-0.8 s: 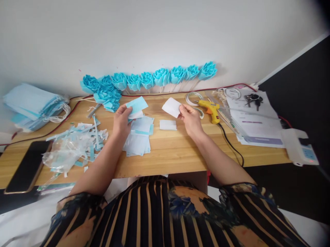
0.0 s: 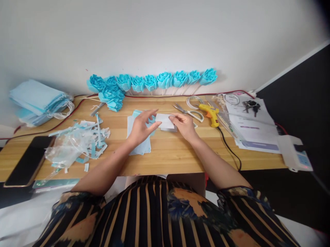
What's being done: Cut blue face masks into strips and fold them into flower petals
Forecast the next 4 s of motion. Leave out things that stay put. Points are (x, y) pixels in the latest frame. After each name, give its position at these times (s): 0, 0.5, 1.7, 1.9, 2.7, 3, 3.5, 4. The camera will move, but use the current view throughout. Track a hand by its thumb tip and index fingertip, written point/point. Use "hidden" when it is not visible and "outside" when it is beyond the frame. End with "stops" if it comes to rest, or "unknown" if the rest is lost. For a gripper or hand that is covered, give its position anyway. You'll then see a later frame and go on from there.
stack of white mask pieces: (164, 121) (164, 124) (164, 125) (164, 125) (165, 127) stops
left hand: (161, 122)/(160, 111) (159, 126)/(163, 113) (160, 120)/(160, 114) (164, 124)/(163, 124) (162, 124)/(155, 131) (163, 123)/(154, 131) (166, 128)/(161, 131) (164, 125)/(164, 124)
right hand: (170, 117)/(168, 117) (168, 120)/(168, 120) (168, 123)/(169, 122) (166, 123)/(166, 119) (167, 121)/(168, 125) (167, 121)/(168, 126) (169, 121)/(169, 124) (167, 122)/(167, 126)

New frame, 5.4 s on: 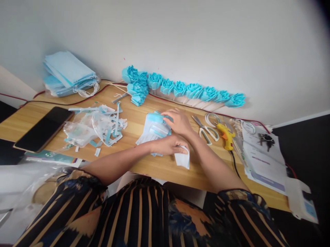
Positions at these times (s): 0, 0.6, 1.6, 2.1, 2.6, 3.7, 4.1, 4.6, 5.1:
stack of white mask pieces: (182, 158) (181, 157) (176, 129) (179, 139) (179, 140) (180, 139) (179, 131) (181, 131) (183, 133)
blue and white mask piece: (156, 118) (161, 113) (203, 128) hidden hidden hidden hidden hidden hidden
left hand: (188, 154)/(187, 156) (188, 153)/(185, 156) (181, 124)/(175, 126) (180, 129)/(178, 134) (179, 129)/(175, 134) (187, 129)/(181, 137) (184, 122)/(177, 130) (184, 123)/(178, 132) (184, 136)/(179, 139)
right hand: (165, 118)/(161, 117) (169, 114)/(165, 111) (204, 121)/(202, 119) (176, 136)/(174, 122) (180, 135)/(174, 123) (182, 131)/(178, 121) (184, 129)/(182, 118) (181, 129)/(179, 123) (189, 126)/(185, 129)

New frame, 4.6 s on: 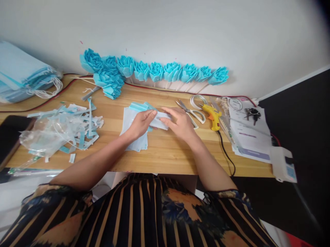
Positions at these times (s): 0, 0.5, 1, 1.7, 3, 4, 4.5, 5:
stack of white mask pieces: (160, 120) (164, 121) (163, 124) (157, 114) (170, 147) (165, 135) (159, 123) (154, 116)
blue and white mask piece: (137, 107) (137, 107) (137, 107) (137, 107) (137, 107) (151, 99) (172, 102) (174, 109)
left hand: (161, 111)/(158, 121) (166, 124)/(161, 129) (165, 120)/(163, 121) (160, 112)/(158, 115) (171, 148)/(170, 150) (168, 136)/(166, 138) (166, 122)/(162, 124) (162, 116)/(158, 116)
right hand: (161, 117)/(159, 111) (168, 112)/(165, 117) (164, 115)/(160, 116) (164, 114)/(165, 120) (154, 107)/(153, 108) (164, 100)/(160, 96) (178, 105)/(177, 102) (180, 108)/(177, 105)

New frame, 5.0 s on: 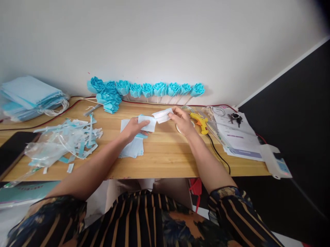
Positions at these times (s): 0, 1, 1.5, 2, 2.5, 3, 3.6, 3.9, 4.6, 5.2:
stack of white mask pieces: (147, 123) (154, 137) (156, 139) (156, 136) (156, 136) (153, 124) (153, 124) (150, 122) stops
left hand: (153, 122)/(151, 124) (158, 133)/(156, 135) (157, 135)/(156, 139) (156, 136)/(161, 136) (158, 132)/(162, 134) (154, 124)/(156, 115) (154, 120)/(156, 125) (149, 116)/(153, 120) (152, 118)/(154, 121) (153, 120)/(153, 123)
right hand: (167, 114)/(166, 113) (155, 133)/(144, 123) (154, 134)/(144, 121) (154, 130)/(146, 118) (154, 128)/(146, 118) (153, 122)/(154, 123) (154, 123)/(156, 123) (153, 124)/(154, 119) (156, 121)/(156, 117) (156, 120)/(156, 118)

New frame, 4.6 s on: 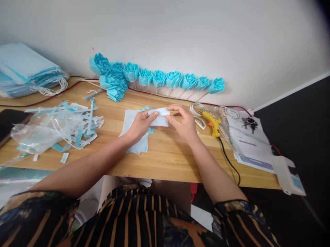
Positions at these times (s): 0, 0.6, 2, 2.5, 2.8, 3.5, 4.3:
stack of white mask pieces: (159, 117) (160, 118) (171, 150) (170, 152) (169, 152) (168, 147) (163, 124)
small pleated blue and white mask piece: (146, 108) (146, 108) (149, 114) (159, 117) (158, 116) (167, 112) hidden
left hand: (163, 111)/(164, 116) (164, 114)/(163, 118) (174, 146)/(172, 150) (173, 149)/(171, 153) (172, 149)/(169, 153) (172, 144)/(169, 147) (166, 120)/(168, 121)
right hand: (167, 115)/(167, 112) (167, 115)/(167, 112) (158, 112)/(157, 111) (173, 118)/(170, 114) (162, 124)/(161, 123) (177, 113)/(178, 113) (171, 121)/(170, 122)

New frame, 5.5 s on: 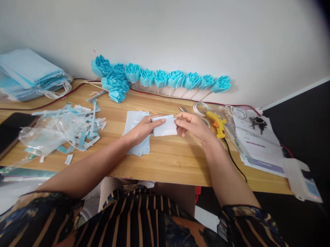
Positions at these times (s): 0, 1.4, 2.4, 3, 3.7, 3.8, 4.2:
stack of white mask pieces: (164, 126) (163, 121) (148, 102) (145, 101) (147, 103) stops
layered blue and white mask piece: (143, 128) (143, 128) (143, 128) (146, 127) (166, 114) (166, 120) (163, 129)
left hand: (168, 120)/(172, 120) (165, 115)/(169, 117) (153, 100)/(153, 101) (147, 97)/(146, 100) (148, 100)/(149, 102) (149, 101)/(149, 103) (151, 102)/(150, 104)
right hand: (173, 122)/(173, 122) (170, 118)/(168, 112) (169, 119)/(168, 112) (156, 129)/(147, 125) (172, 118)/(170, 119) (174, 121)/(171, 122) (173, 123)/(170, 123)

